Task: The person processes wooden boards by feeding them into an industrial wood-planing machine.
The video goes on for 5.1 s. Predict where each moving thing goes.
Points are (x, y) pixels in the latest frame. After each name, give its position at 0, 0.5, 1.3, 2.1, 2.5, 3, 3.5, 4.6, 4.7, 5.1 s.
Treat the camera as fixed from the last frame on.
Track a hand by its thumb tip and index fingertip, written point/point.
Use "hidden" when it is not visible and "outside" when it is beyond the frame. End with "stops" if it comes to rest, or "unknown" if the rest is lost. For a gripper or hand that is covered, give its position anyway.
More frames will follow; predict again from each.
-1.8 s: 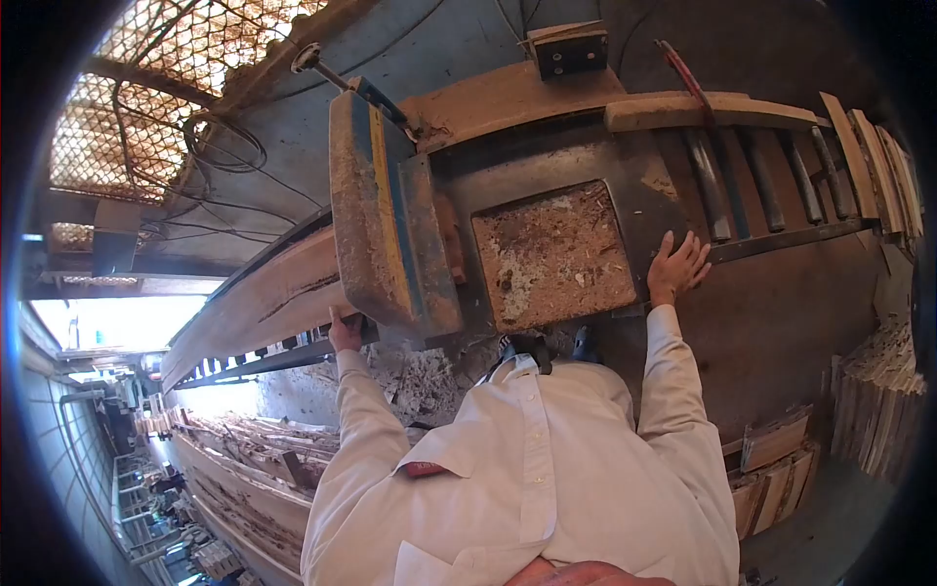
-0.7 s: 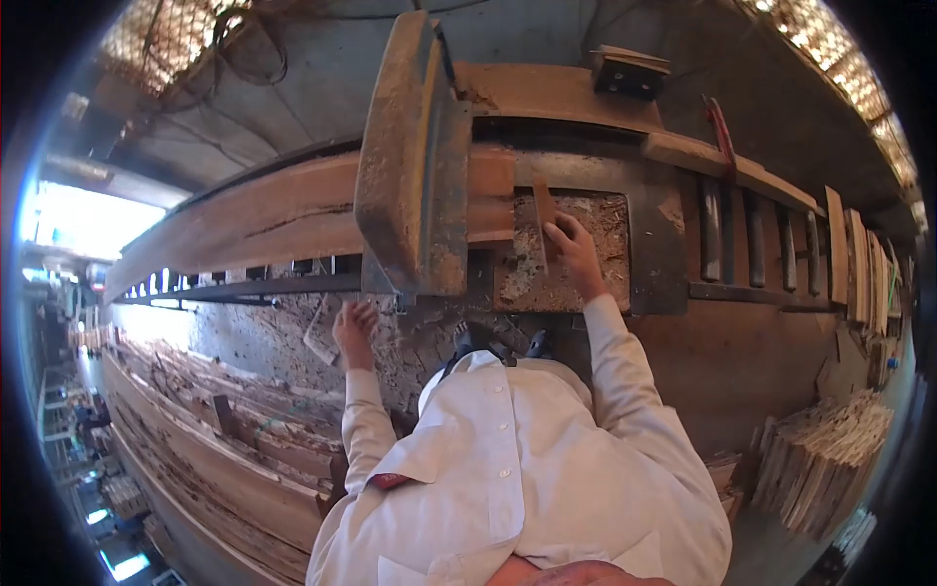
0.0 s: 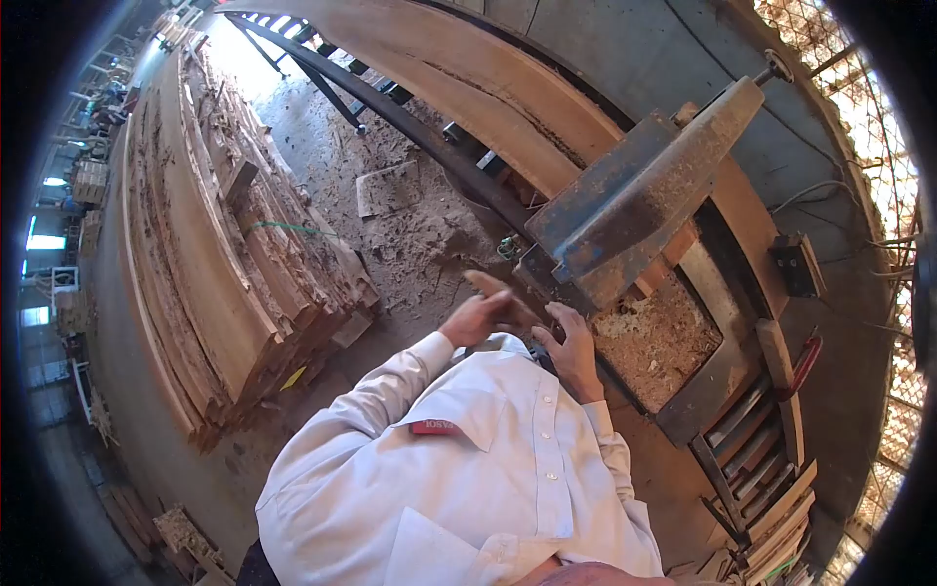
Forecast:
long wooden plank: (468, 81) (468, 81) (469, 58) (484, 71) (485, 67) (484, 68) (486, 69) (511, 93) (509, 92) (462, 73)
left hand: (505, 294)/(516, 299) (433, 179)/(437, 181) (477, 115)/(481, 119) (490, 140)/(489, 129) (505, 138)/(504, 139) (506, 150)/(512, 145) (493, 162)/(501, 129) (474, 114)/(474, 131) (474, 113)/(476, 130) (476, 127)/(473, 130)
right hand: (540, 329)/(552, 308) (649, 358)/(652, 352) (708, 396)/(719, 410) (707, 392)/(720, 406) (706, 390)/(722, 403) (711, 394)/(719, 394) (711, 387)/(722, 397) stops

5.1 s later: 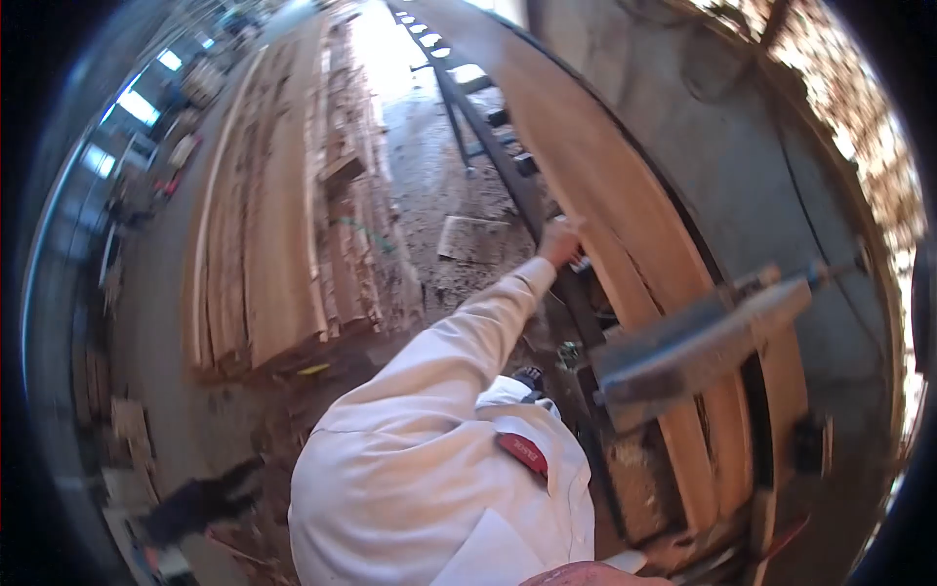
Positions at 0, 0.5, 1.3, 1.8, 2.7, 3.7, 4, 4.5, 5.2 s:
long wooden plank: (593, 176) (564, 146) (583, 158) (602, 166) (601, 162) (618, 170) (626, 184) (636, 205) (628, 201)
short split wooden board: hidden hidden (714, 458) (678, 496) outside stops
left hand: (586, 231)/(581, 232) (579, 218)/(581, 231) (581, 218)/(579, 228) (575, 245)/(582, 219) (590, 240)/(587, 215) (603, 246)/(603, 235) (613, 255)/(609, 254) (612, 305)/(617, 312) (605, 257)/(606, 242)
right hand: (693, 532)/(700, 543) (693, 527)/(698, 538) (657, 456)/(684, 454) (655, 536)/(658, 527) (684, 542)/(693, 554) (690, 540)/(698, 554) stops

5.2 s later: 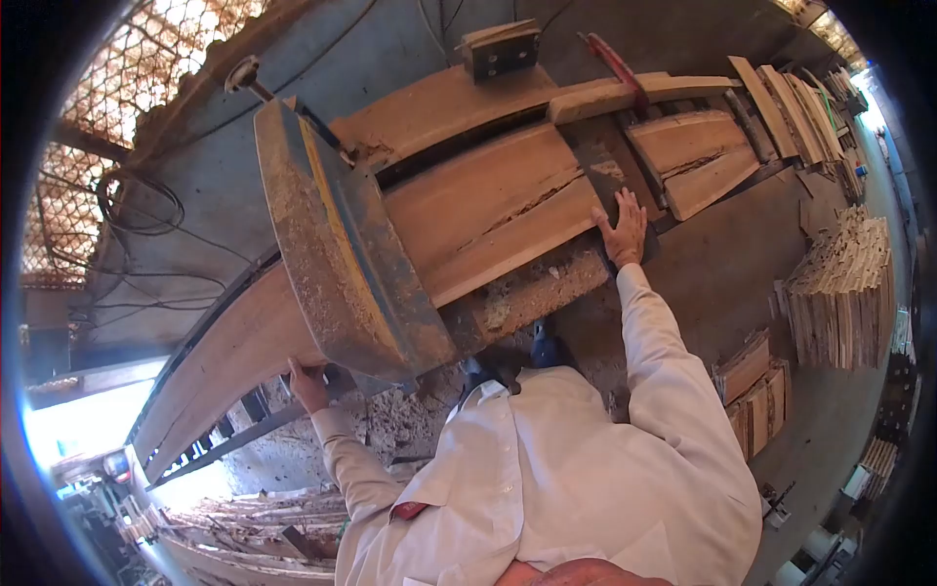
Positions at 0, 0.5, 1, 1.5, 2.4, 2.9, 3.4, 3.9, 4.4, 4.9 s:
long wooden plank: (256, 340) (267, 332) (275, 326) (273, 330) (268, 331) (258, 337) (242, 347) (240, 355) (218, 374) (250, 352)
short cracked wooden board: hidden hidden hidden hidden (497, 209) (511, 233) (653, 208) (715, 150) stops
left hand: (307, 358)/(297, 353) (287, 363)/(298, 355) (288, 360)/(300, 353) (289, 360)/(303, 355) (291, 355)/(299, 352) (290, 356)/(301, 355) (292, 354)/(304, 351) (291, 352)/(307, 351) (294, 355)/(296, 349) (315, 365)/(318, 352)
right hand: (595, 212)/(620, 191) (592, 210)/(614, 190) (593, 210)/(616, 190) (591, 210)/(613, 190) (527, 253)/(517, 253) (536, 277)/(531, 267) (717, 231)/(706, 223) (657, 206)/(672, 193) (599, 220)/(621, 197) (598, 218)/(618, 197)

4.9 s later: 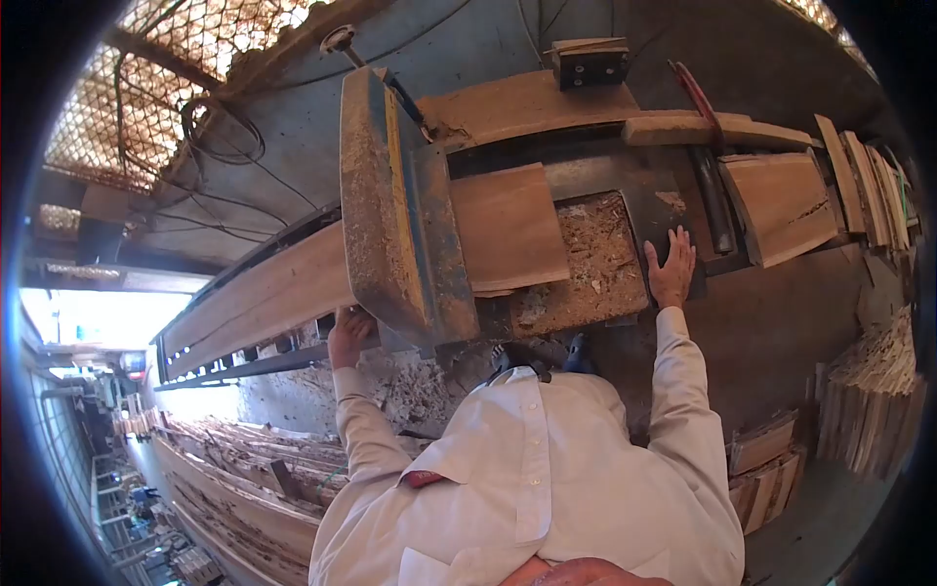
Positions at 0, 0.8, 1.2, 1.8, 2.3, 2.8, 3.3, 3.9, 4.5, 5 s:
long wooden plank: (293, 286) (320, 279) (309, 281) (285, 290) (273, 291) (302, 287) (310, 280) (317, 278) (305, 285) (293, 292)
left hand: (350, 314)/(357, 303) (368, 292)/(379, 293) (351, 298)/(365, 292) (347, 300)/(354, 297) (347, 304)/(354, 302) (335, 312)/(336, 306) (326, 312)/(340, 311) (336, 308)/(347, 317) unknown
right hand: (649, 243)/(674, 227) (645, 249)/(669, 229) (642, 252)/(662, 233) (634, 265)/(662, 232) (637, 264)/(663, 231) (645, 252)/(668, 232) stops

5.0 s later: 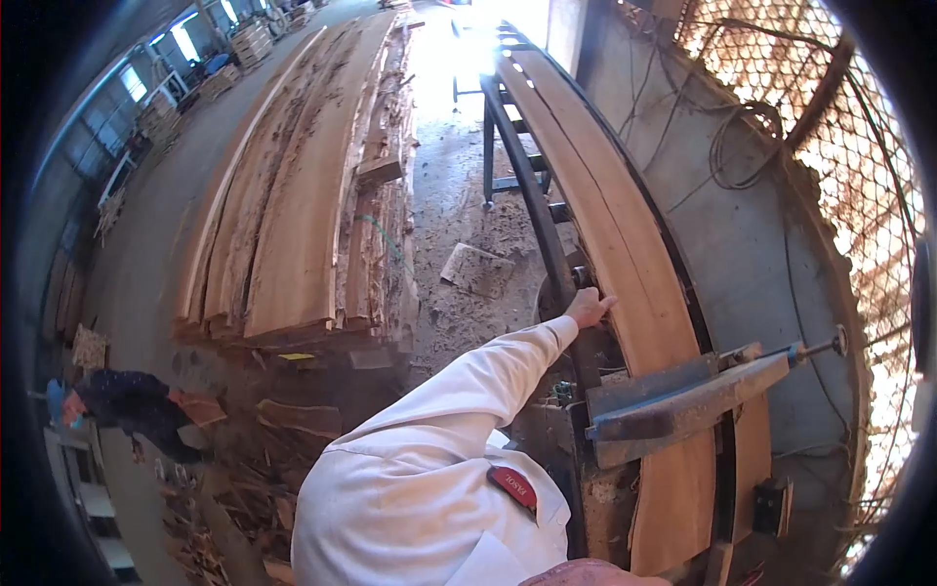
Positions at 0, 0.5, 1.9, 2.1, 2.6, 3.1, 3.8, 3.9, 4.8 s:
long wooden plank: (622, 242) (621, 241) (621, 228) (617, 227) (621, 232) (623, 249) (620, 244) (620, 244) (624, 219)
short rough-edged wooden board: (674, 505) (674, 505) outside stops
thin wood strip: hidden hidden hidden hidden (709, 446) (669, 487) (498, 390) (510, 367) hidden
left hand: (617, 299)/(599, 303) (594, 317)/(595, 302) (622, 300)/(609, 311) (617, 296)/(598, 303) (617, 298)/(598, 301) (601, 294)/(600, 306) (497, 375)/(495, 374) (500, 353)/(500, 350) (610, 276)/(610, 279)
right hand: (652, 581)/(646, 582) (634, 532)/(627, 512) outside (688, 540)/(692, 538) (700, 446)/(716, 441) (667, 509)/(660, 506) (566, 478)/(567, 471) (583, 494)/(584, 486) (644, 578)/outside

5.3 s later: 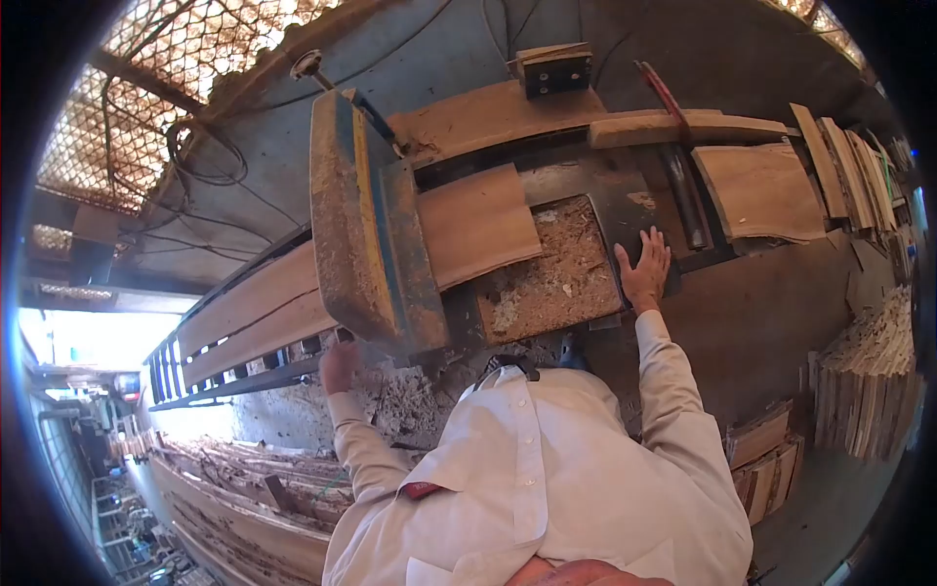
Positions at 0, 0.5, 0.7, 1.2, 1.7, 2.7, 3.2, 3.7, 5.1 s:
long wooden plank: (278, 300) (278, 301) (286, 300) (293, 293) (316, 287) (292, 307) (277, 324) (287, 305) (267, 311)
short wooden board: hidden hidden hidden hidden hidden hidden hidden (504, 219) (772, 183)
left hand: (350, 346)/(349, 335) (317, 320)/(323, 319) (334, 318)/(337, 313) (358, 320)/(368, 314) (335, 340)/(309, 327) (302, 332)/(316, 338) (304, 333)/(317, 339) (322, 329)/(326, 326) (311, 321)/(312, 331)
right hand: (619, 247)/(646, 229) (613, 248)/(646, 226) (609, 247)/(644, 225) (607, 234)/(641, 217) (604, 234)/(637, 217) (614, 229)/(645, 216) (579, 242)/(600, 226) (580, 270)/(567, 261) (801, 199)/(796, 205)

